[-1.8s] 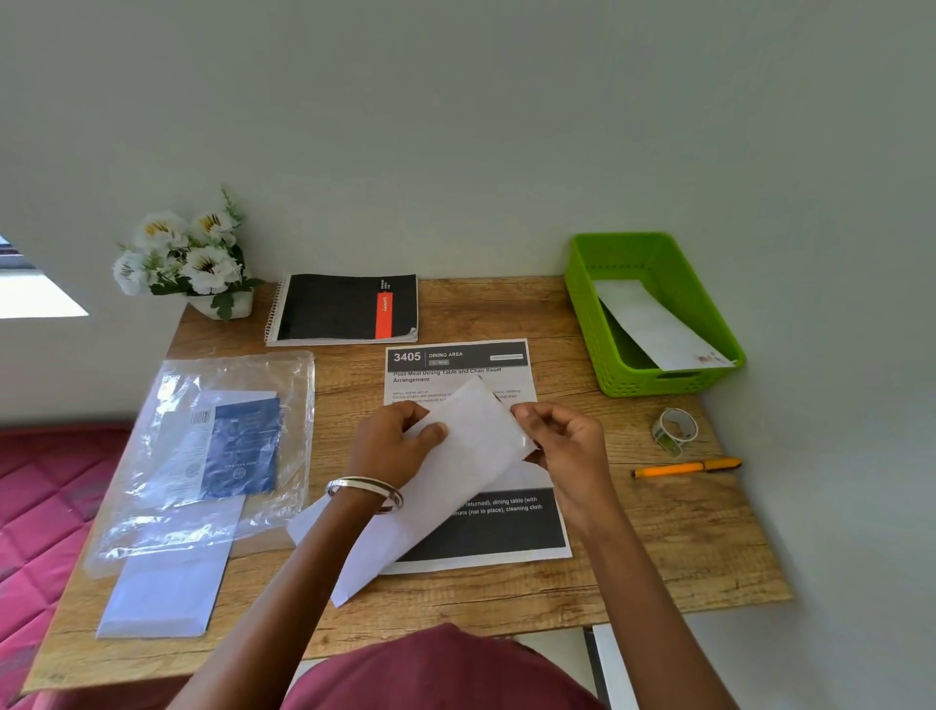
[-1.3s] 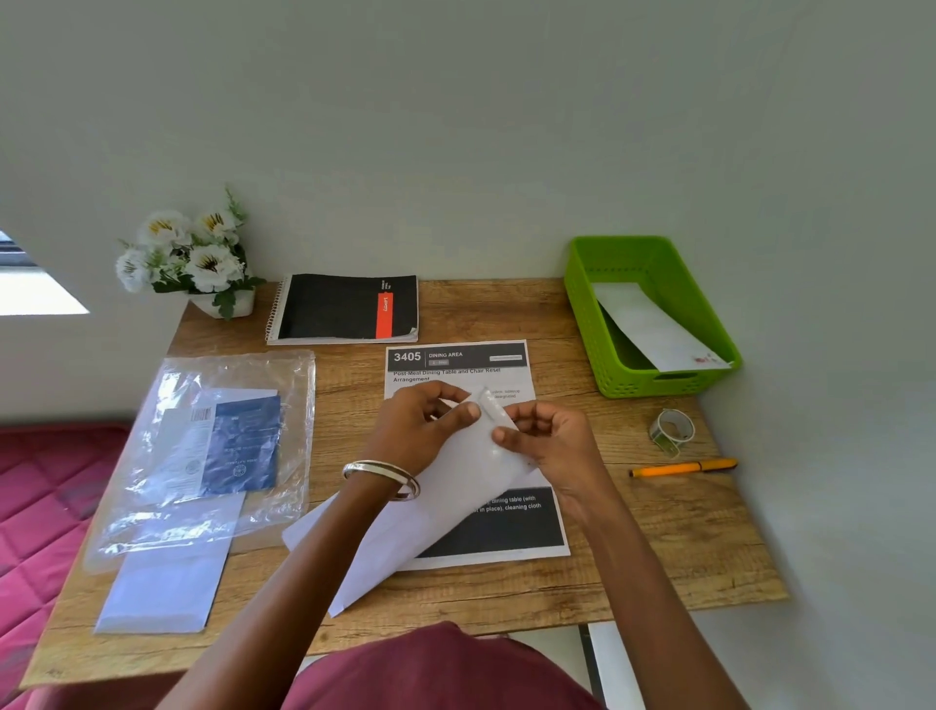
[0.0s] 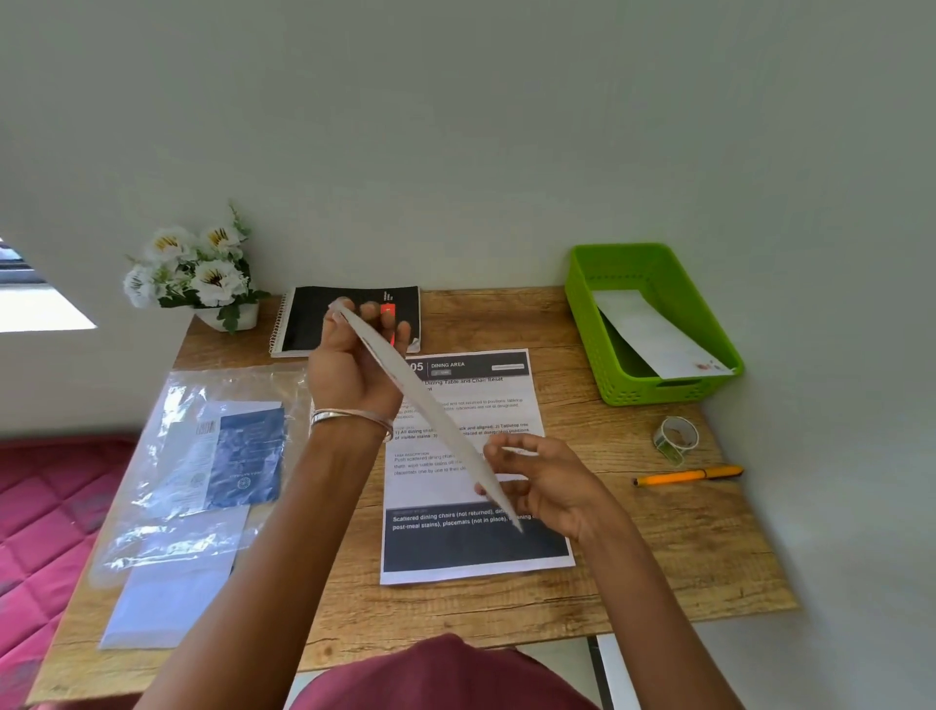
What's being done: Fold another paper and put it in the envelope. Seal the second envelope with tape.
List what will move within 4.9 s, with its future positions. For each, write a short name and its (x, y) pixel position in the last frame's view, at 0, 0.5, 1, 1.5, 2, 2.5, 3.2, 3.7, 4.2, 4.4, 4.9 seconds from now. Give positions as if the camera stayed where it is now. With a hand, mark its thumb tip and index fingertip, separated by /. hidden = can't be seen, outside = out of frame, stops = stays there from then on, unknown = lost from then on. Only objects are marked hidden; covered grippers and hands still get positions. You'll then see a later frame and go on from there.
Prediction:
white envelope: (431, 413) (475, 436) (466, 461) (462, 461) (462, 462) (449, 465) stops
tape roll: (676, 436) (676, 436) (676, 436) (676, 436) (676, 436) (678, 432) (663, 426) (638, 424) (661, 434) (676, 429) (683, 431)
small green tape piece: hidden hidden hidden hidden hidden hidden hidden hidden (578, 412) (569, 420) (552, 415)
left hand: (357, 306)/(356, 305) (365, 389)/(371, 402) (386, 449)/(363, 416) (447, 476)/(446, 436) (448, 474)/(446, 430) (541, 462)/(548, 445) (651, 453)/(644, 435) (620, 432)/(615, 440) (562, 404)/(569, 410) (550, 411)/(556, 410) (532, 408)/(538, 407)
right hand: (482, 452)/(483, 446) (554, 428)/(574, 397) (533, 446)/(549, 414) (467, 458)/(478, 420) (472, 470)/(484, 424) (704, 464)/(685, 438) (656, 444)/(655, 434) (626, 441)/(630, 433) (660, 447)/(664, 439) (681, 444)/(678, 431) (628, 422)/(629, 423)

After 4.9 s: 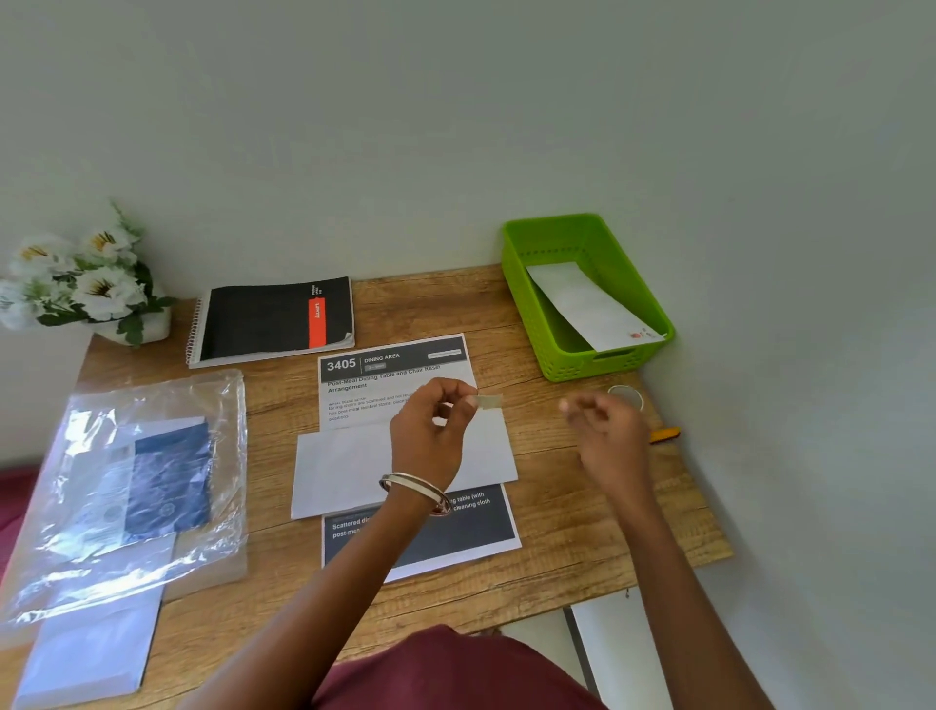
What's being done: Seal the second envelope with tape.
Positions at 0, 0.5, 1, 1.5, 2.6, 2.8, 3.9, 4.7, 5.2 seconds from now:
small green tape piece: (487, 401) (480, 434) (479, 435) (478, 442) (489, 423) stops
left hand: (467, 396)/(472, 395) (455, 428)/(467, 424) (457, 437)/(465, 426) (458, 434)/(455, 407) (462, 420)/(456, 410) (467, 418)/(456, 410) (475, 415)/(458, 407) (473, 416)/(481, 418) (482, 418)/(481, 416)
right hand: (564, 400)/(567, 400) (484, 427)/(483, 420) (485, 440)/(483, 413) (483, 447)/(482, 418) (490, 415)/(494, 379) (488, 415)/(495, 373) (488, 411)/(493, 369) (494, 420)/(506, 374) (484, 422)/(507, 364)

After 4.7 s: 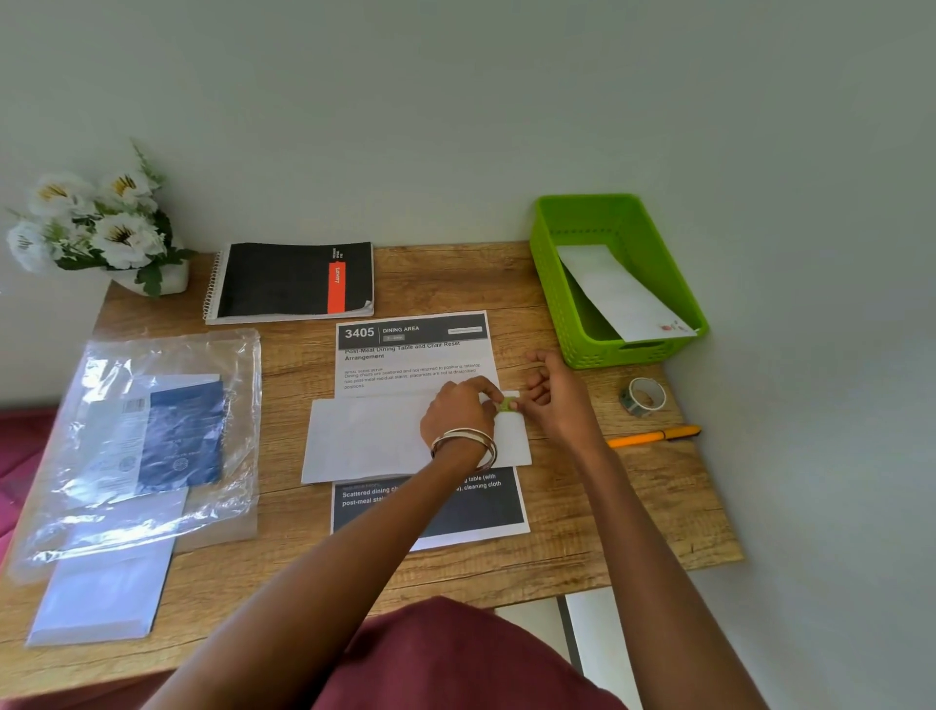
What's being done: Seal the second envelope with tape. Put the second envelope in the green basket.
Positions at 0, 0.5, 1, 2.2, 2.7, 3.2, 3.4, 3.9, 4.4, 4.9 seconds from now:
white envelope: (412, 435) (412, 435) (412, 435) (411, 446) (486, 338) (670, 275) (647, 289) (634, 289) (625, 293) (625, 293)
printed paper sheet: (415, 375) (415, 375) (415, 375) (415, 375) (415, 375) (415, 375) (415, 375) (415, 375) (415, 375) (418, 419)
small green tape piece: (506, 405) (504, 404) (504, 404) (503, 401) (598, 344) (727, 334) (704, 319) (688, 327) (677, 325) (677, 325)
left hand: (490, 398)/(499, 400) (500, 400)/(499, 398) (499, 405)/(498, 398) (338, 432)/(301, 403) (366, 284)/(356, 266) (572, 292)/(549, 250) (569, 312)/(564, 281) (494, 341)/(500, 323) (370, 422)/(366, 385) (367, 429)/(336, 350)
right hand: (511, 403)/(527, 357) (501, 405)/(529, 347) (503, 400)/(530, 350) (500, 421)/(517, 412) (602, 355)/(600, 351) (723, 338)/(726, 337) (688, 315)/(694, 321) (677, 312)/(688, 312) (475, 391)/(493, 356) (470, 334)/(471, 313)

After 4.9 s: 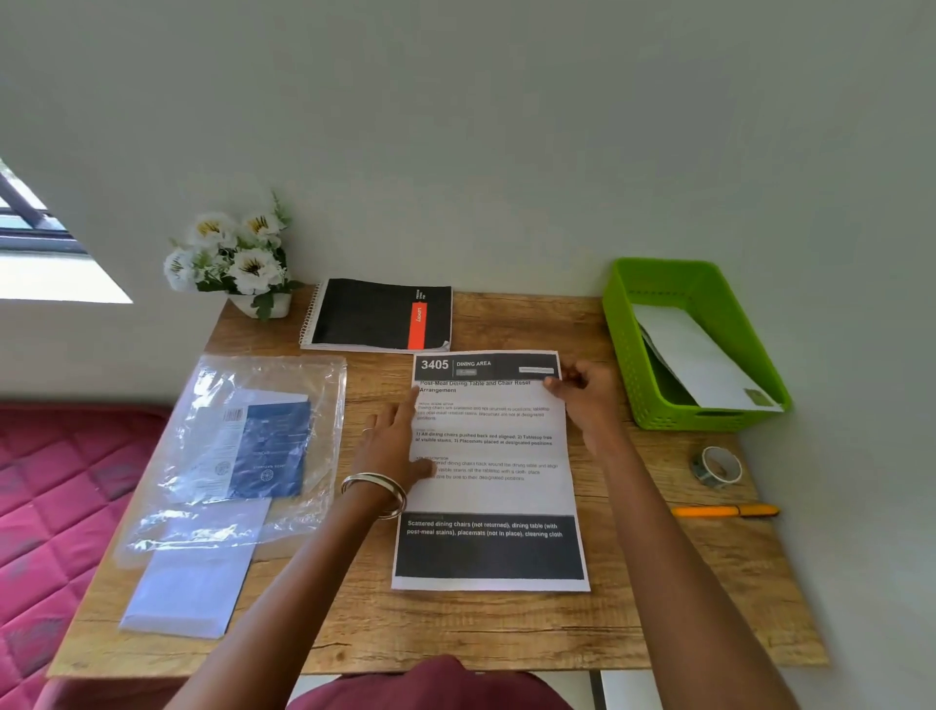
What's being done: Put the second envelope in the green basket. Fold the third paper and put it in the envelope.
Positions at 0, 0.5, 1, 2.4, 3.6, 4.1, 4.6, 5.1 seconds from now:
printed paper sheet: (488, 461) (488, 494) (484, 500) (497, 493) (501, 459) (500, 462) (501, 465) (510, 465)
left hand: (435, 464)/(415, 385) (433, 462)/(421, 375) (431, 458)/(440, 413) (433, 450)/(439, 415) (442, 507)/(437, 415) (443, 509)/(438, 417) (443, 510)/(438, 419) (445, 502)/(449, 435)
right hand: (544, 383)/(546, 363) (572, 447)/(540, 430) (456, 444)/(459, 400) (572, 521)/(571, 499) (443, 542)/(445, 483) (571, 502)/(579, 478) (555, 484)/(572, 489) (584, 474)/(575, 475)

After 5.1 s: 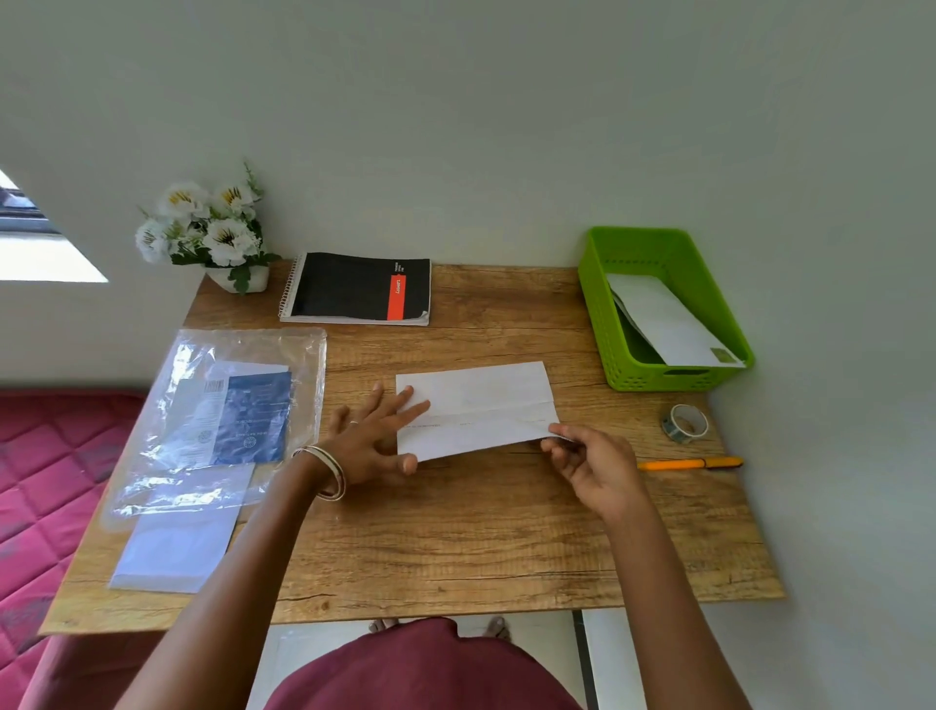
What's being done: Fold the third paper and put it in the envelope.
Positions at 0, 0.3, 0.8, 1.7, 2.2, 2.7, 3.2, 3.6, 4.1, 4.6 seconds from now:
printed paper sheet: (477, 410) (475, 394) (465, 403) (466, 402) (468, 399) (467, 393) (478, 422) (482, 421) (481, 429) (481, 429)
left hand: (422, 458)/(428, 398) (388, 383)/(398, 375) (404, 404)/(385, 356) (421, 438)/(415, 386) (420, 412)/(417, 388) (406, 375)/(404, 374) (427, 419)/(422, 390) (424, 419)/(421, 394) (396, 432)/(397, 403) (185, 571)/(141, 537)
right hand: (558, 431)/(548, 432) (573, 392)/(571, 396) (528, 381)/(535, 372) (520, 427)/(535, 378) (524, 416)/(527, 392) (528, 383)/(534, 391) (539, 397)/(549, 380) (487, 430)/(498, 392) (498, 424)/(517, 404) (259, 512)/(264, 480)

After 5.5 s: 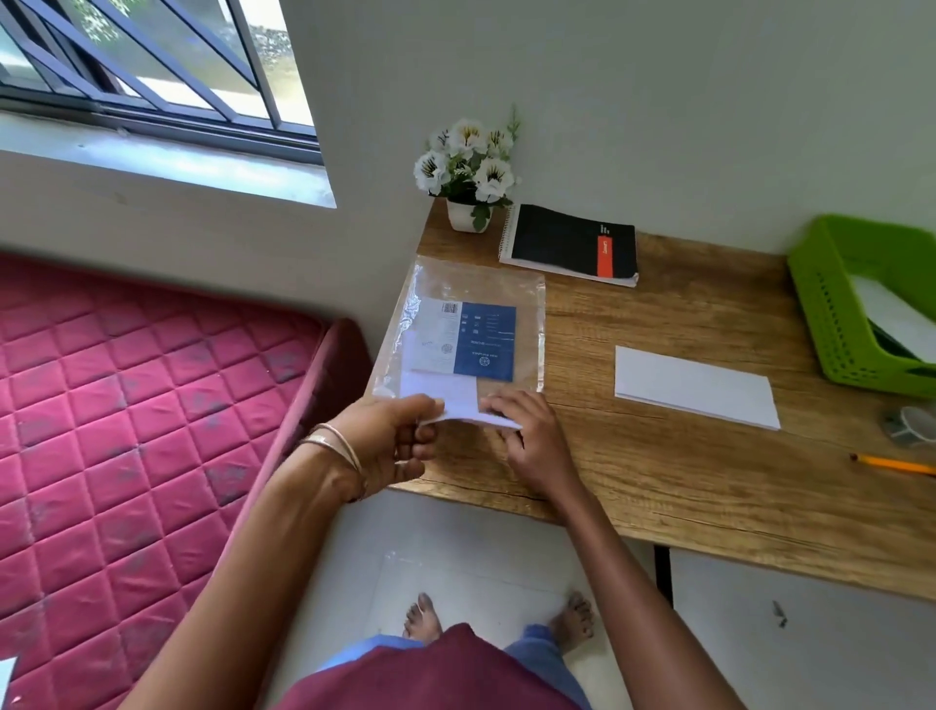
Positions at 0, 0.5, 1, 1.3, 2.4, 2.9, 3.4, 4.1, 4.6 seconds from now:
white envelope: (443, 384) (520, 282) (631, 292) (666, 312) (663, 378) (656, 377) (644, 381) (651, 380) (629, 370)
left hand: (446, 410)/(438, 415) (476, 206)/(467, 230) (680, 347)/(675, 369) (748, 434)/(750, 442) (682, 439)/(672, 342) (705, 431)/(704, 324) (711, 443)/(699, 353) (672, 422)/(693, 341) (672, 406)/(679, 330)
right hand: (500, 421)/(486, 401) (504, 412)/(493, 397) (774, 319)/(695, 313) (751, 346)/(762, 337) (780, 386)/(787, 348) (756, 385)/(753, 345) (729, 395)/(721, 373) (742, 387)/(754, 366) (792, 348)/(794, 349)

